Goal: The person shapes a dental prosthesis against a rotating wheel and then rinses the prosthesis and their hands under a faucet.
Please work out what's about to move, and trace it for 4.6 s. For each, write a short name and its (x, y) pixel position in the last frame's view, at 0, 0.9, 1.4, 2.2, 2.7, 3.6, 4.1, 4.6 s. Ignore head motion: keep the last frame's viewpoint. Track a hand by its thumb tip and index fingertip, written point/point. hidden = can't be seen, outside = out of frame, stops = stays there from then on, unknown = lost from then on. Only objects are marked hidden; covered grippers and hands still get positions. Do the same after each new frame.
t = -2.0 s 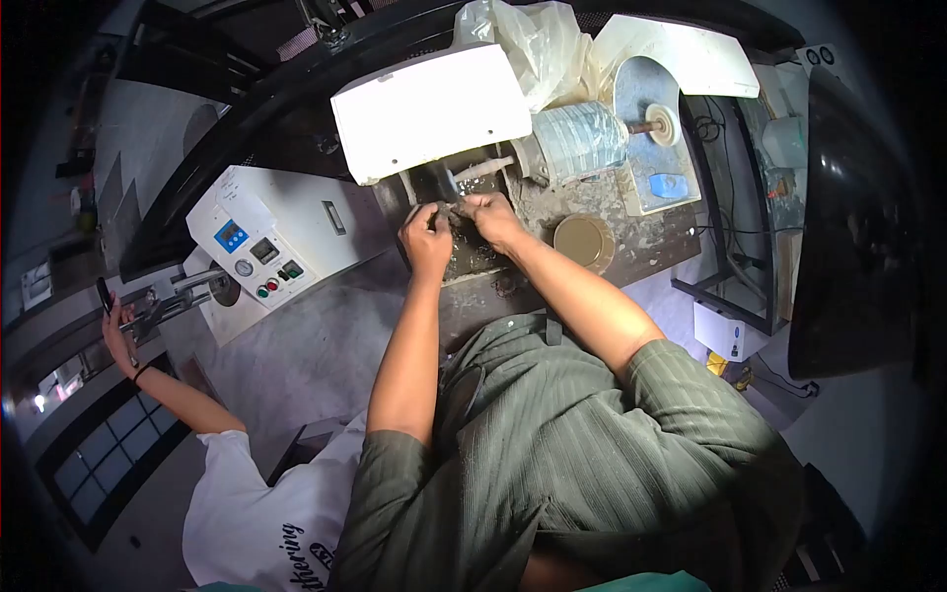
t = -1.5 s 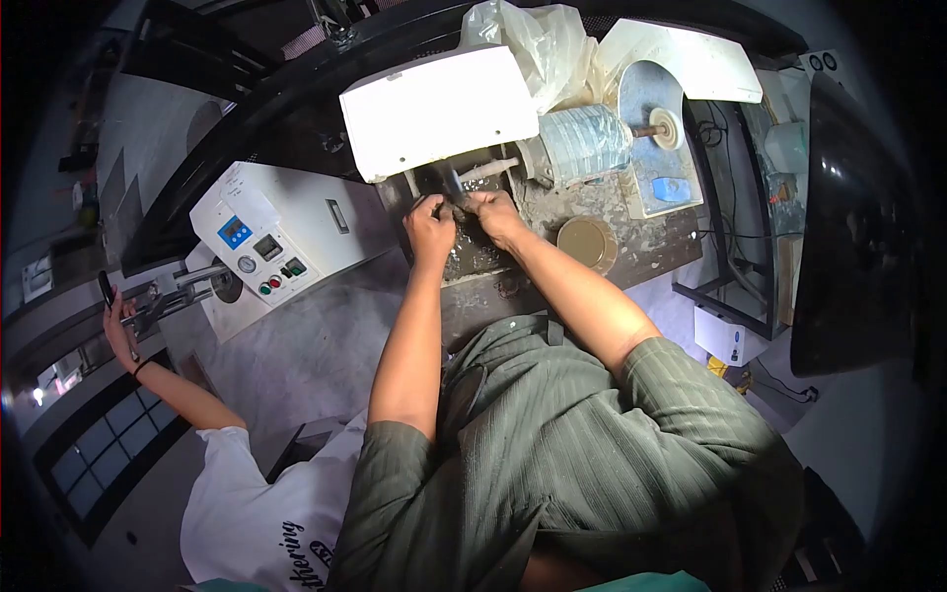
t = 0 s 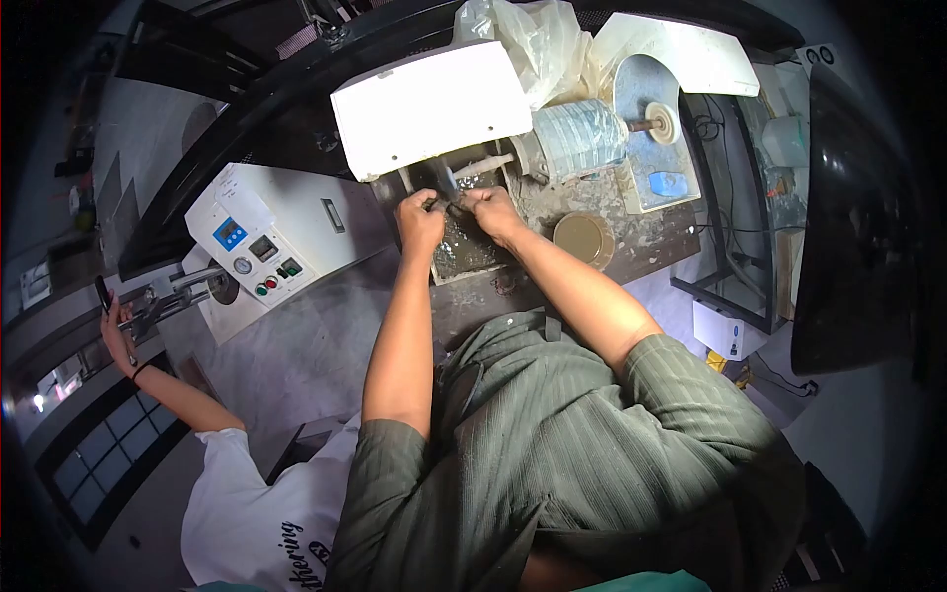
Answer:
left hand: (441, 204)/(437, 198) (437, 206)/(434, 199) (434, 203)/(431, 195) (432, 225)/(430, 213) (439, 217)/(436, 210) (436, 203)/(434, 198) (436, 197)/(433, 192) (434, 209)/(436, 202)
right hand: (462, 201)/(454, 201) (456, 202)/(451, 205) (455, 198)/(450, 201) (476, 251)/(469, 233) (466, 215)/(463, 197) (456, 197)/(453, 197) (456, 193)/(452, 193) (457, 201)/(451, 200)

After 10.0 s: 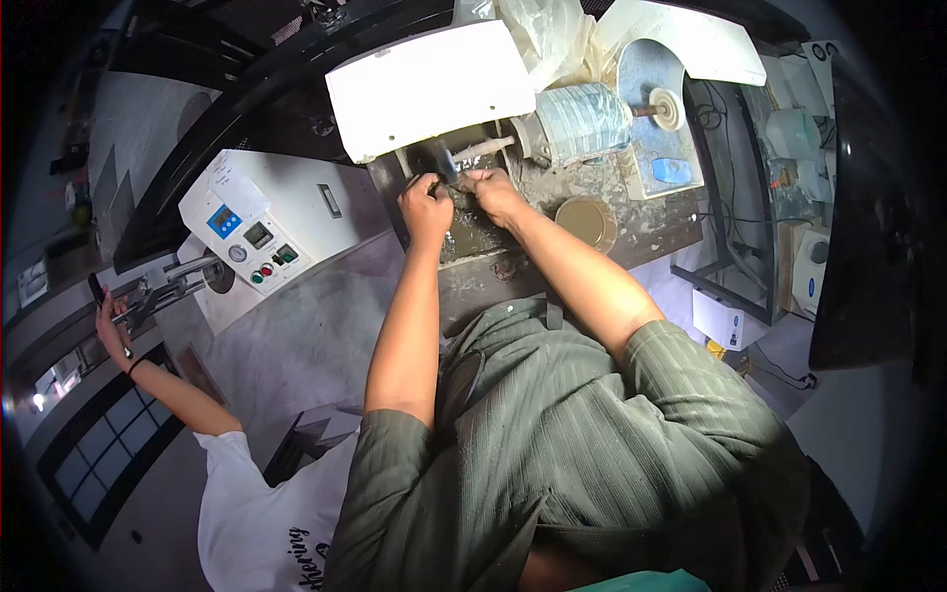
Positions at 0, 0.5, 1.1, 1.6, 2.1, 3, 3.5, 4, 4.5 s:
small dental prosthesis: (450, 184) (450, 187) (448, 190) (447, 206) (450, 201) (464, 209) (456, 210) (454, 187) (451, 184)
left hand: (438, 187)/(437, 180) (438, 196)/(439, 188) (436, 200)/(433, 192) (436, 219)/(436, 210) (441, 214)/(441, 206) (455, 224)/(452, 209) (451, 224)/(451, 210) (447, 196)/(444, 187) (440, 195)/(437, 185)
right hand: (458, 181)/(452, 181) (458, 188)/(450, 189) (457, 190)/(451, 194) (482, 230)/(472, 194) (485, 230)/(486, 233) (474, 213)/(471, 208) (489, 200)/(478, 186) (475, 189)/(471, 184) (473, 187)/(471, 189)

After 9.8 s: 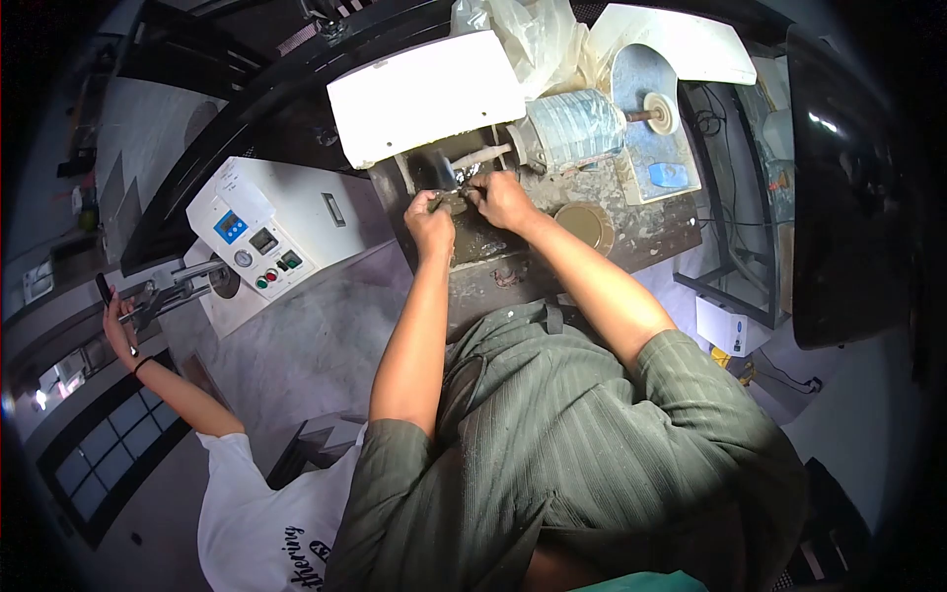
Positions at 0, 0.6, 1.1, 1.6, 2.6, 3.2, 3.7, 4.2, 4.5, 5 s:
small dental prosthesis: (451, 194) (449, 194) (446, 194) (446, 193) (452, 194) (449, 210) (451, 211) (483, 222) (535, 219) (668, 233)
left hand: (448, 206)/(445, 197) (447, 205)/(443, 195) (442, 202)/(440, 191) (444, 206)/(442, 193) (449, 204)/(448, 198) (439, 219)/(441, 210) (447, 224)/(445, 215) (475, 232)/(476, 220) (494, 222)/(495, 211) (412, 191)/(424, 179)
right hand: (475, 190)/(475, 191) (472, 193)/(471, 189) (469, 193)/(468, 188) (468, 196)/(468, 190) (473, 193)/(470, 187) (479, 239)/(473, 216) (500, 280)/(498, 252) (500, 233)/(498, 218) (545, 230)/(540, 213) (668, 239)/(665, 225)

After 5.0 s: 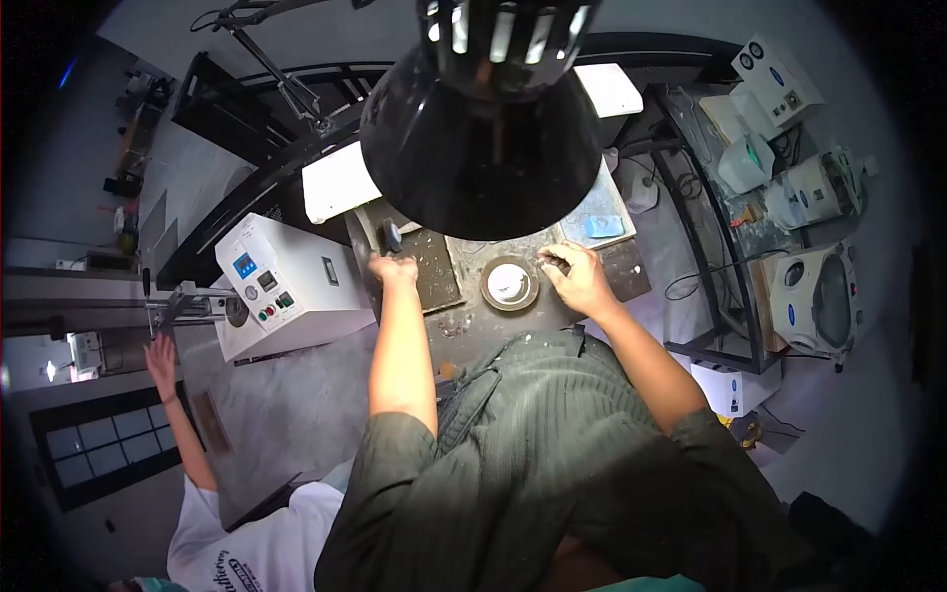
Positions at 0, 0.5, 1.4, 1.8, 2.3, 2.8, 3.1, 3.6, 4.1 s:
small dental prosthesis: (549, 259) (552, 256) (422, 264) (408, 274) (401, 292) (400, 284) (402, 286) (402, 281) (402, 277)
left hand: (375, 251)/(389, 245) (370, 254)/(385, 242) (420, 266)/(423, 262) (412, 278)/(412, 270) (406, 294)/(410, 283) (402, 283)/(405, 280) (405, 284)/(407, 279) (407, 293)/(422, 288) (397, 271)/(406, 268)
right hand: (549, 263)/(546, 252) (554, 262)/(550, 250) (425, 267)/(427, 260) (430, 236)/(415, 233) (439, 240)/(419, 231) (433, 240)/(413, 244) (421, 247)/(412, 242) (413, 240)/(405, 230) (442, 233)/(420, 237)

